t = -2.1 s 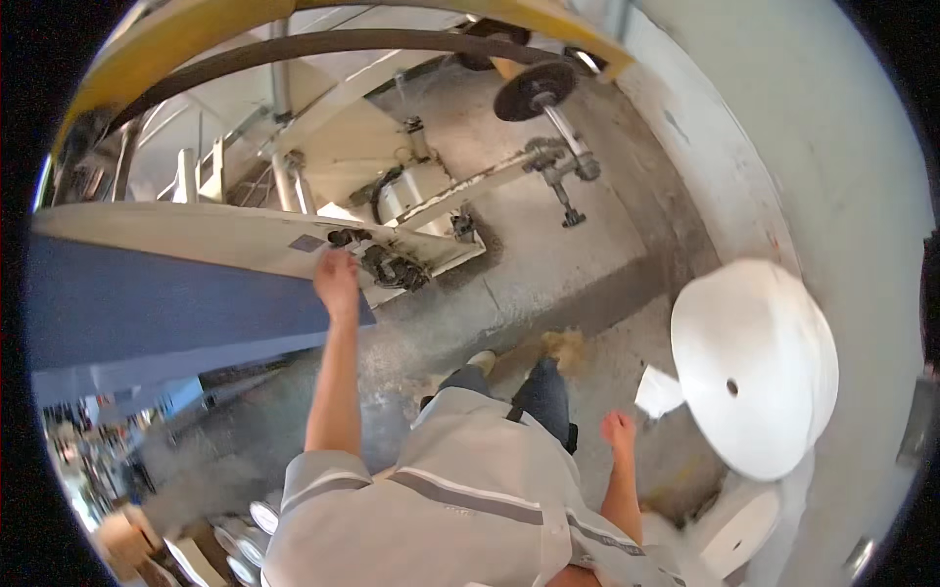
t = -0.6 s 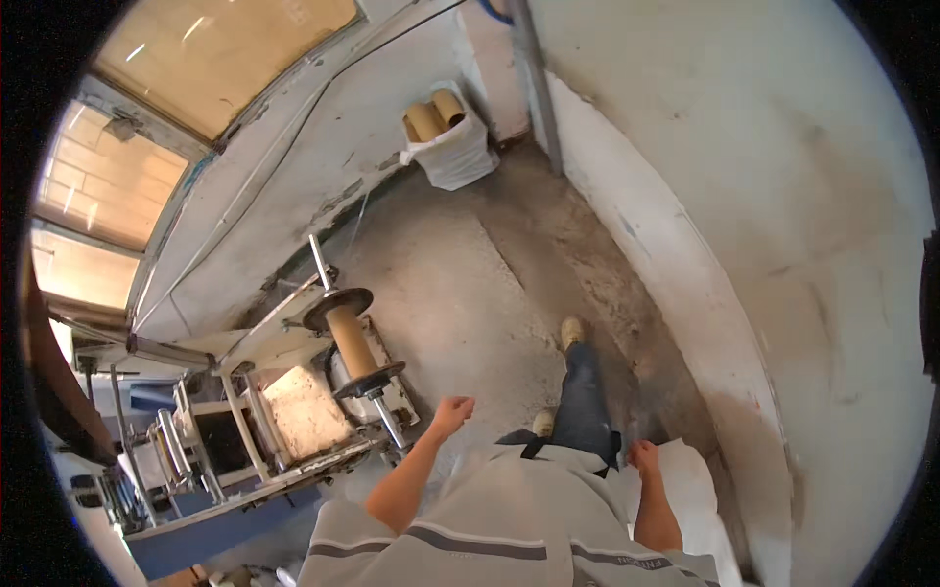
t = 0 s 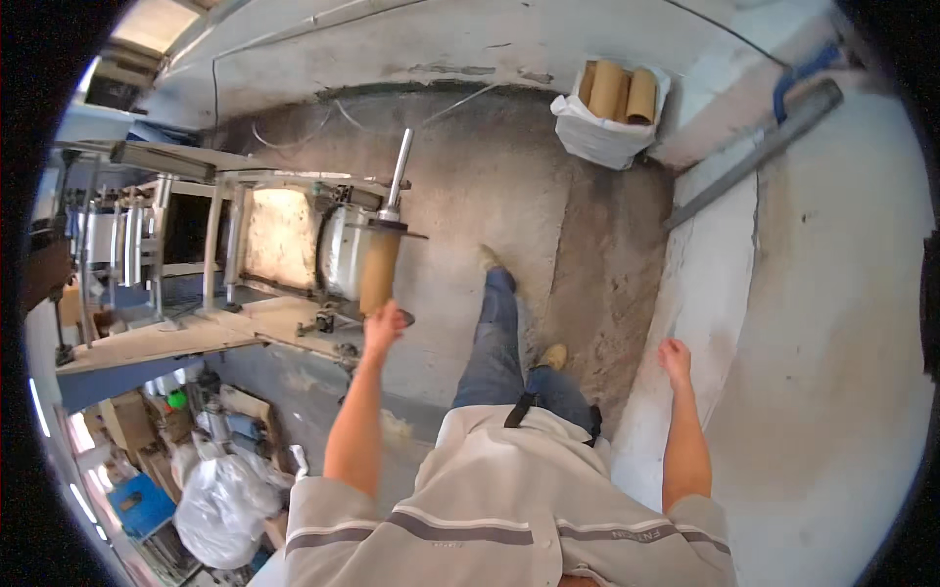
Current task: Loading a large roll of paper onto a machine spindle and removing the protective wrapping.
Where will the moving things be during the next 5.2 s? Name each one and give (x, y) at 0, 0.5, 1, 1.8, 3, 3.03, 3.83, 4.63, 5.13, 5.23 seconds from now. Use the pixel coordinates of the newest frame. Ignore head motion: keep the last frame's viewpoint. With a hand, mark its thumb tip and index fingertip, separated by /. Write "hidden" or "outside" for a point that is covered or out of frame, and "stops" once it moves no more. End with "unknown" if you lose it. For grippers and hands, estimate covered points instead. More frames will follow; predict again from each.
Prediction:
dark metal flange disc with collar: (388, 229) (375, 239) (380, 215) (361, 218) (367, 229) (367, 230) (375, 231) (373, 234) (357, 222) (357, 224)
small metal hex key: hidden hidden hidden (416, 150) (369, 222) (370, 223) (386, 212) (372, 223) (352, 219) (359, 201)
left hand: (399, 301)/(406, 311) (367, 251)/(363, 253) (387, 233)/(388, 245) (389, 227)/(366, 239) (388, 229)/(372, 232) (387, 229)/(372, 232) (403, 228)/(380, 235) (406, 232)/(385, 241) (396, 229)/(376, 225) (397, 236)/(387, 233)
right hand: (666, 345)/(664, 345) (595, 94)/(596, 100) outside (418, 138)/(424, 142) (370, 217)/(369, 217) (370, 217)/(370, 217) (385, 204)/(381, 206) (373, 216)/(367, 217) (355, 207)/(357, 204) (367, 193)/(377, 188)

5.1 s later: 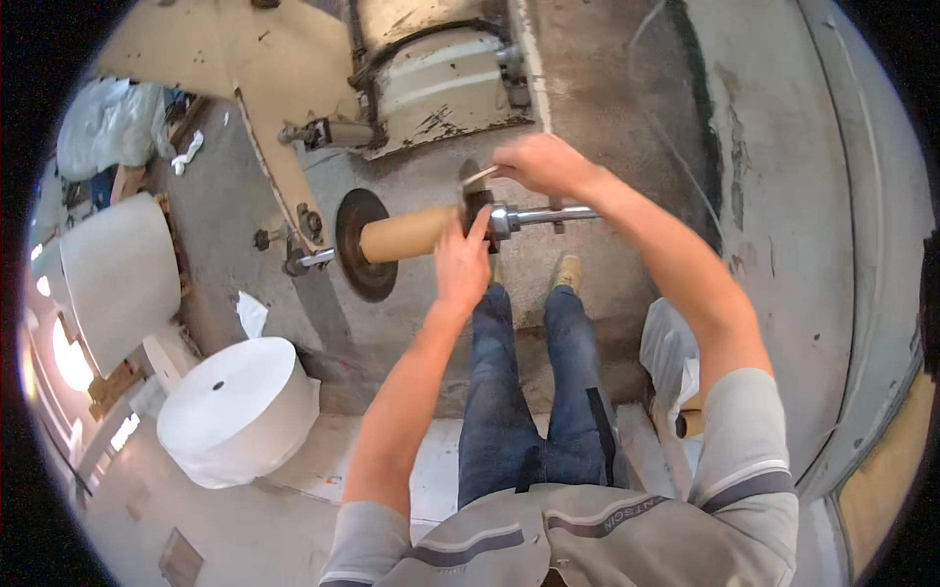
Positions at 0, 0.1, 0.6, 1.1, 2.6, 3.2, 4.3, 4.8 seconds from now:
dark metal flange disc with collar: (476, 213) (468, 210) (470, 227) (475, 223) (476, 222) (477, 234) (464, 223) (481, 225)
small metal hex key: (480, 175) (517, 173) (529, 259) (477, 246) (495, 249) (479, 232) hidden hidden
left hand: (490, 249)/(485, 212) (482, 249)/(481, 228) (474, 222)/(468, 210) (470, 207)/(477, 186) (477, 230)/(477, 206) (471, 234)/(474, 215) (460, 239)/(436, 210) (335, 265)/(330, 260)
right hand: (503, 174)/(510, 169) (535, 191)/(549, 193) (544, 275)/(539, 274) (493, 264)/(488, 268) (511, 256)/(524, 264) (490, 230)/(497, 223) (883, 415)/(889, 401) (806, 368)/(813, 353)

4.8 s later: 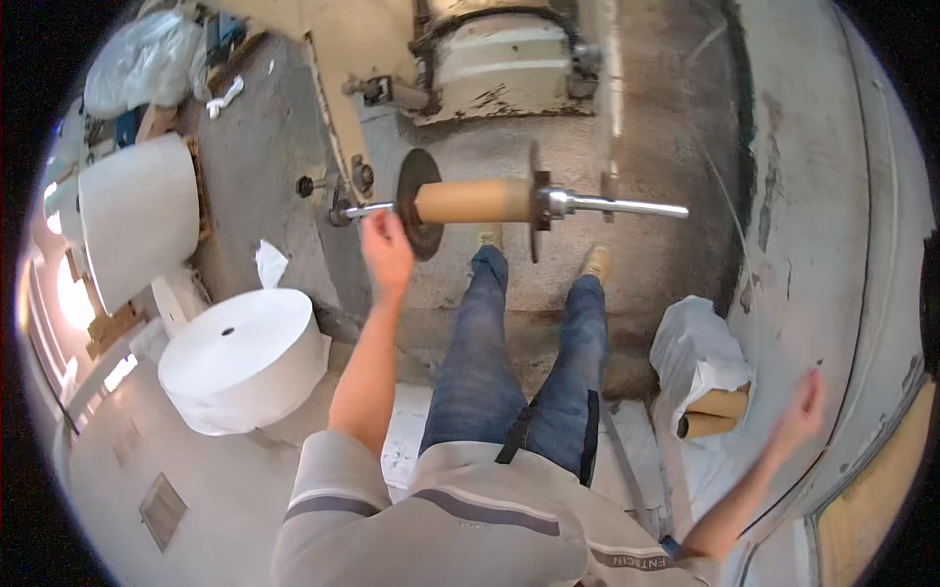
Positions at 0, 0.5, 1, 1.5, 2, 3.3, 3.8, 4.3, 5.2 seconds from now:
steel spindle shaft with fixed dark disc: (587, 203) (380, 212) (390, 208) (592, 173) (592, 173) (613, 225) (607, 200) (527, 198) (581, 198)
dark metal flange disc with collar: (539, 201) (539, 201) (554, 203) (544, 193) (577, 198) (709, 254) (706, 274) (648, 262) (659, 259)
brown cardboard core tube: (473, 201) (473, 201) (473, 201) (473, 201) (473, 201) (466, 206) (472, 191) (445, 202) (528, 195)
left hand: (395, 216)/(388, 211) (342, 194)/(332, 204) (310, 168)/(315, 175) (555, 197)/(540, 206) (592, 198)/(570, 208) (550, 246)/(560, 209) (554, 225)/(563, 173) (490, 225)/(488, 179) (459, 173)/(450, 174)
right hand: (811, 384)/(819, 372) (537, 273)/(542, 267) (540, 243)/(561, 241) (540, 248)/(551, 245) (574, 250)/(580, 252) (733, 288)/(743, 300) (718, 291)/(719, 303) (661, 289)/(658, 294) (539, 200)/(545, 189)

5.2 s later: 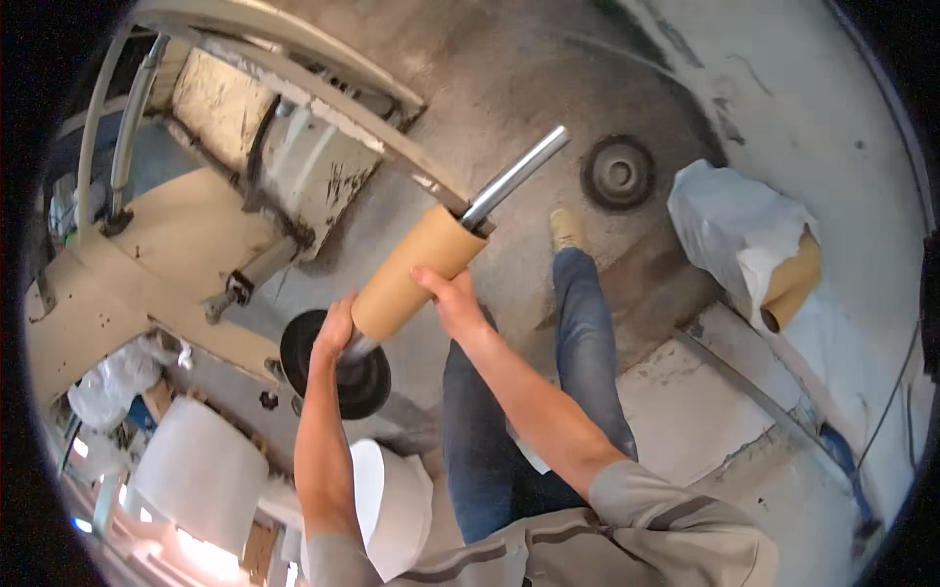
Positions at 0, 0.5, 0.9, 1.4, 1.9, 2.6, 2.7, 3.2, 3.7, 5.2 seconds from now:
steel spindle shaft with fixed dark disc: (477, 214) (417, 299) (381, 301) stops
brown cardboard core tube: (416, 273) (807, 134) (777, 353) (810, 295) (828, 293) (826, 293) (821, 288) (821, 299) (821, 299) hidden
left hand: (357, 298)/(359, 298) (383, 292)/(383, 312) (336, 294)/(332, 288) (538, 350)/(527, 341) (772, 298)/(756, 307) (788, 289)/(778, 297) (783, 297)/(772, 306) (702, 340)/(691, 335) (550, 450)/(532, 447) (383, 583)/(394, 580)
right hand: (419, 278)/(423, 254) (864, 137)/(832, 106) (792, 339)/(796, 323) (820, 268)/(820, 273) (780, 309)/(813, 293) (800, 306)/(826, 311) (793, 298)/(818, 308) (759, 338)/(764, 322) (586, 375)/(585, 350) (266, 517)/(263, 510)

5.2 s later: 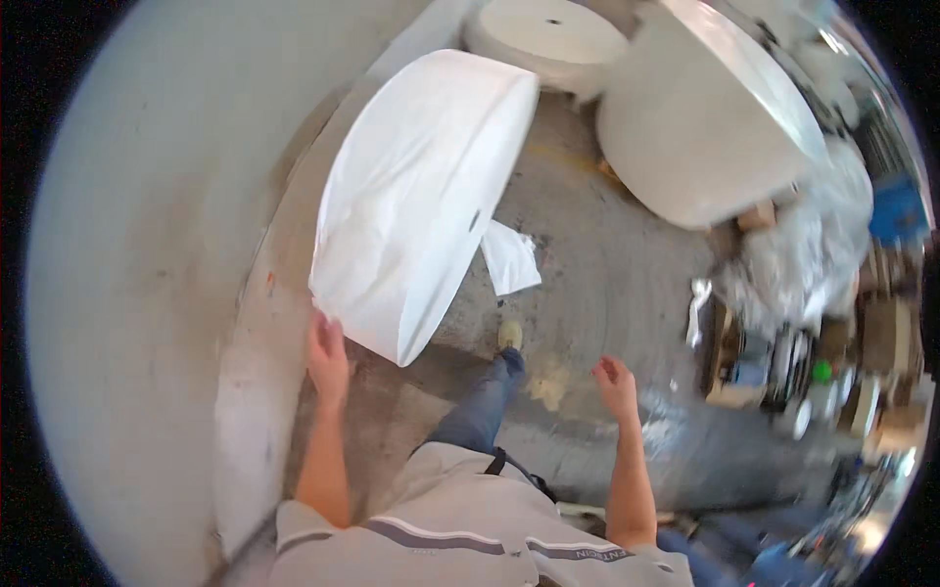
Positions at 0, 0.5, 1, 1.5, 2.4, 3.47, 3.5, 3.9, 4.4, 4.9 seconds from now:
large white paper roll: (419, 198) (432, 199) (435, 221) (424, 228) (350, 321) (336, 426) (331, 424) (314, 447) (301, 487) (324, 510)
left hand: (341, 327)/(326, 316) (372, 257)/(350, 265) (470, 153)/(454, 174) (443, 130)/(440, 153) (455, 205)/(452, 257) (317, 427)/(343, 412) (312, 431)/(335, 413) (351, 329)/(370, 364) (274, 408)/(320, 421) (249, 439)/(290, 442)
right hand: (601, 368)/(606, 360) (597, 128)/(593, 125) (441, 60)/(424, 51) (418, 81)/(416, 80) (263, 293)/(255, 302) (221, 460)/(220, 469) (219, 465)/(220, 474) (232, 473)/(233, 465) (246, 559)/(244, 546) outside

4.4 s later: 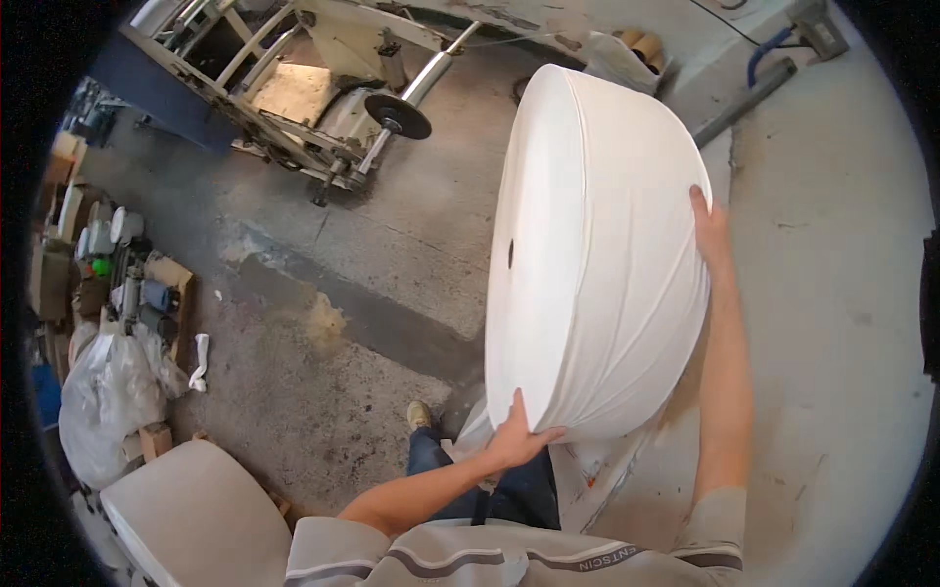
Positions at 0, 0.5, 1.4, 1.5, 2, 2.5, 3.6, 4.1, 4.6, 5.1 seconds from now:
steel spindle shaft with fixed dark disc: (423, 84) (423, 84) (423, 84) (423, 84) (415, 89) (422, 97) (414, 81) (346, 75) (272, 223) (345, 257)
large white paper roll: (599, 257) (573, 226) (564, 203) (561, 194) (549, 174) stops
left hand: (565, 433)/(518, 393) (620, 390)/(569, 366) (318, 239)/(314, 243) (332, 210)/(327, 215) (388, 138)/(377, 139) (403, 148)/(398, 149) (389, 126)/(380, 128) (326, 164)/(329, 156) (243, 352)/(248, 342) (301, 334)/(301, 324)
right hand: (697, 189)/(697, 201) (619, 98)/(626, 108) (608, 73)/(622, 85) (601, 78)/(627, 98) (468, 33)/(476, 37) (455, 74)/(465, 79) (436, 60)/(437, 75) (358, 25)/(364, 38) (313, 225)/(313, 234) (400, 243)/(400, 253)

